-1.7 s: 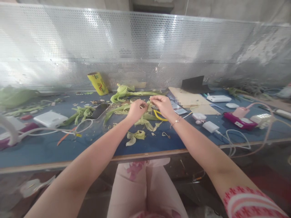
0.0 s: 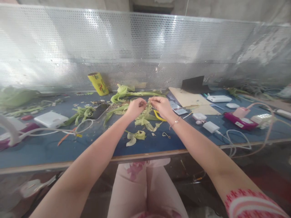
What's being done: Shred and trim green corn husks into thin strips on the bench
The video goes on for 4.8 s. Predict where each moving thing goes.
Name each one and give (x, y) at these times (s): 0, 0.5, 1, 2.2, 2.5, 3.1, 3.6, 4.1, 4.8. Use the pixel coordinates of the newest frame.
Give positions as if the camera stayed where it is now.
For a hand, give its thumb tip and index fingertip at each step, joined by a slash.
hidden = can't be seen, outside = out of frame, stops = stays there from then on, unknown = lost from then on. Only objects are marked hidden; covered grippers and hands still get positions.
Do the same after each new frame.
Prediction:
right hand: (150, 102)/(149, 100) (149, 102)/(149, 101) (149, 103)/(149, 101) (149, 103)/(150, 103) (149, 102)/(153, 102) (154, 103)/(151, 105) (152, 102)/(151, 101) (149, 105)/(155, 109) (146, 108)/(153, 111)

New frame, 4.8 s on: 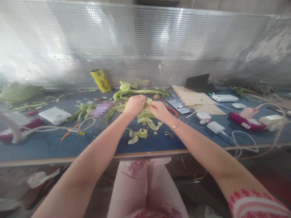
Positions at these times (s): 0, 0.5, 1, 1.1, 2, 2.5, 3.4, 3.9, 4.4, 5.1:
pale green corn husk piece: (147, 104) (146, 104) (142, 103) (143, 103) (149, 104) (149, 106) (148, 109) stops
left hand: (145, 98)/(140, 103) (140, 97)/(136, 102) (141, 93)/(135, 101) (142, 94)/(136, 102) (145, 102)/(151, 99) (147, 102)/(147, 101) (151, 105)/(150, 104) (151, 106)/(150, 105) (149, 104)/(149, 103) (149, 103)/(147, 104)
right hand: (148, 106)/(156, 109) (149, 108)/(155, 111) (147, 106)/(150, 107) (146, 107)/(149, 107) (153, 102)/(155, 103) (151, 104)/(152, 105) (150, 103)/(148, 104) (148, 102)/(148, 103) (152, 101)/(150, 100) (152, 101)/(151, 101)

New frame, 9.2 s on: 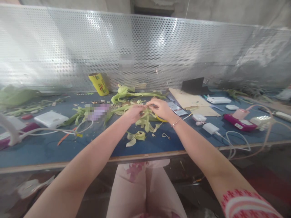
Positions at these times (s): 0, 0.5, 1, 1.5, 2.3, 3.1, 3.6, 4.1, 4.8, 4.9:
pale green corn husk piece: (147, 113) (146, 114) (145, 114) (146, 113) (147, 113) (147, 110) (148, 109) (147, 107) stops
left hand: (150, 107)/(148, 108) (150, 109)/(147, 108) (150, 107)/(147, 107) (150, 108)/(148, 107) (149, 106)/(148, 106) (147, 103)/(145, 105) (143, 104)/(145, 105) (141, 104)/(143, 105) (144, 102)/(142, 106) (145, 102)/(142, 107)
right hand: (151, 107)/(146, 106) (150, 109)/(147, 110) (149, 108)/(147, 109) (150, 107)/(149, 107) (150, 106)/(148, 106) (148, 102)/(149, 104) (149, 101)/(152, 104) stops

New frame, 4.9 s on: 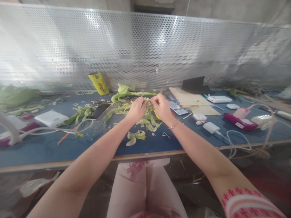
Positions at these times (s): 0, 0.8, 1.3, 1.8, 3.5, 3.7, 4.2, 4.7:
left hand: (145, 102)/(142, 106) (149, 106)/(145, 108) (146, 103)/(144, 108) (146, 104)/(142, 108) (142, 97)/(140, 102) (144, 97)/(142, 103) (145, 101)/(144, 102) (148, 105)/(145, 106)
right hand: (151, 100)/(154, 103) (153, 98)/(156, 102) (152, 98)/(155, 102) (152, 97)/(156, 102) (149, 104)/(150, 105) (153, 101)/(151, 95) (154, 97)/(154, 99) (153, 98)/(153, 100)

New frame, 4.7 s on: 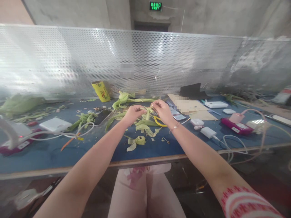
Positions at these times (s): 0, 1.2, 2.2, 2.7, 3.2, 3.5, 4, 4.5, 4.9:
pale green corn husk piece: (148, 112) (149, 112) (149, 113) (149, 110) (148, 110) (149, 111) (144, 109) (140, 108) (144, 109)
scissors with yellow and red handles: (159, 121) (159, 121) (159, 121) (159, 121) (159, 121) (159, 121) (159, 119) (160, 110) (158, 106)
left hand: (148, 112)/(145, 112) (145, 112)/(144, 116) (147, 114)/(144, 118) (149, 113)/(145, 106) (147, 111)/(143, 105) (150, 114)/(147, 114) (146, 109)/(143, 109) (143, 107)/(138, 106) (147, 109)/(142, 108)
right hand: (152, 105)/(153, 106) (149, 107)/(150, 109) (151, 105)/(153, 107) (153, 105)/(156, 106) (153, 106)/(156, 105) (151, 106)/(154, 106) (160, 122)/(163, 119) (158, 113)/(165, 114) (148, 109)/(153, 108)

